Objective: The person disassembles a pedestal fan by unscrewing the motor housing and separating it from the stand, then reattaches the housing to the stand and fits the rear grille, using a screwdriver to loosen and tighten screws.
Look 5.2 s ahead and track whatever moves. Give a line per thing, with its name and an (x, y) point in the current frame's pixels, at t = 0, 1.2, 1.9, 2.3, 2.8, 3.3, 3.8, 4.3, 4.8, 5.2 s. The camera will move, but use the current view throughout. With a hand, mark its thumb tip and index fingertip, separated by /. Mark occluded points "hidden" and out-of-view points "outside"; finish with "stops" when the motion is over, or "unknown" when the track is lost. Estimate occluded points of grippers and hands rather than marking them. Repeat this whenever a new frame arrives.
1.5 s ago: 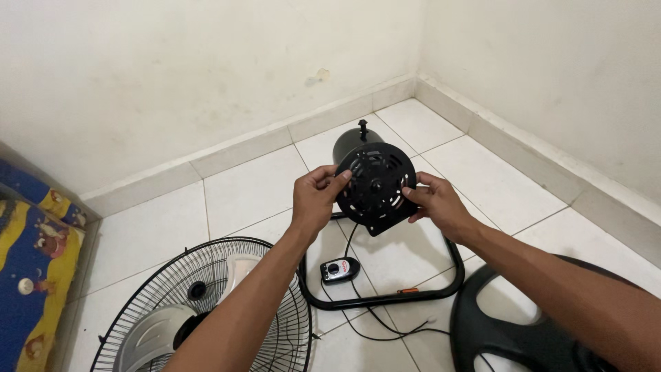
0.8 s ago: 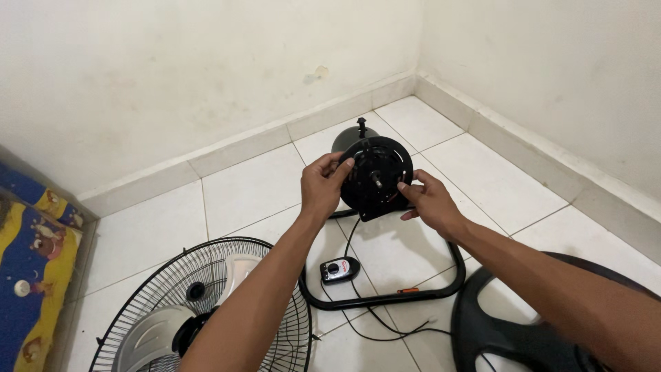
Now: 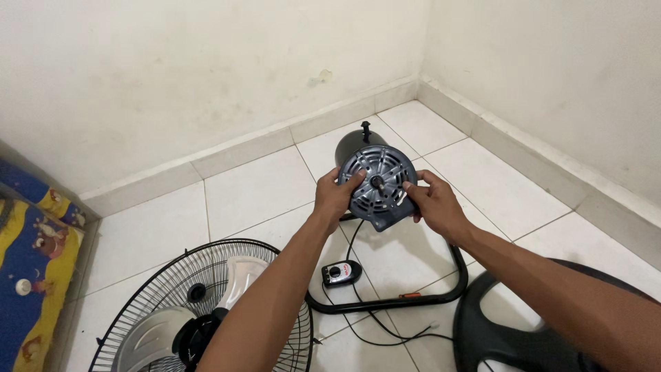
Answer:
round black motor cover plate: (378, 185) (373, 179) (372, 177) (374, 176) (374, 176) (374, 176) (372, 170) (373, 173) (387, 185) (430, 244)
black fan motor on tubular stand: (360, 150) (360, 150) (360, 150) (360, 150) (360, 150) (367, 164) (371, 154) (373, 156) (391, 155) (449, 228)
left hand: (364, 172)/(361, 173) (349, 175)/(341, 157) (346, 175)/(337, 163) (354, 183)/(327, 161) (324, 185)/(313, 184) (361, 224)/(324, 209) (403, 184)/(386, 208) (375, 183)/(366, 204) (379, 213)/(385, 232) (436, 295)/(439, 308)
right hand: (404, 184)/(402, 186) (397, 196)/(402, 200) (399, 191)/(412, 182) (421, 159)/(414, 168) (422, 152)/(415, 164) (417, 228)/(416, 201) (378, 222)/(379, 210) (384, 214)/(386, 213) (402, 224)/(405, 222) (445, 282)/(450, 272)

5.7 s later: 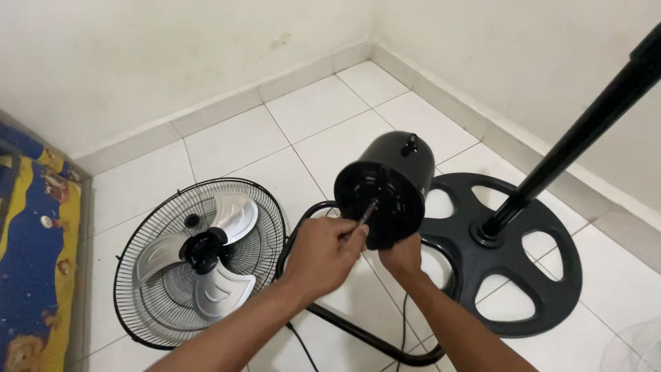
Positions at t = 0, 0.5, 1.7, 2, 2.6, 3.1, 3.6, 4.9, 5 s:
round black motor cover plate: (378, 205) (378, 246) (390, 306) (386, 304) (390, 306) (400, 302) stops
black fan motor on tubular stand: (389, 184) (388, 220) (397, 289) (391, 288) (392, 283) (401, 278) (404, 272) (400, 277) (398, 275)
left hand: (368, 229)/(364, 249) (344, 276)/(336, 292) (349, 266)/(338, 252) (369, 291)/(351, 256) (392, 349)/(352, 253) (394, 334)/(375, 254) (398, 310)/(374, 266) (384, 311)/(394, 257) (383, 311)/(393, 255)
right hand: (379, 230)/(380, 225) (361, 276)/(363, 265) (449, 344)/(469, 285) (394, 337)/(444, 285) (419, 270)/(432, 283) (416, 263)/(416, 278) (424, 254)/(428, 278) (415, 266)/(426, 258) (416, 265)/(426, 262)

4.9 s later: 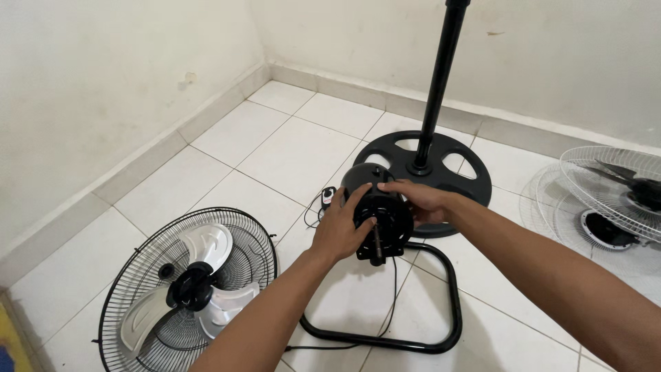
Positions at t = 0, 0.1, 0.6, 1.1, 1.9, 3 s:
round black motor cover plate: (382, 224) (381, 225) (376, 220) (378, 221) (398, 238) (397, 240)
black fan motor on tubular stand: (375, 204) (374, 204) (374, 199) (376, 204) (385, 222) (384, 224)
left hand: (374, 222)/(367, 183) (373, 224)/(366, 182) (367, 223)/(341, 192) (356, 191)/(372, 206) (376, 196)/(336, 200) (382, 198)/(392, 224)
right hand: (383, 184)/(388, 190) (383, 184)/(389, 192) (385, 200)/(398, 171) (386, 208)/(394, 182) (388, 249)/(423, 188) (369, 261)/(426, 196)

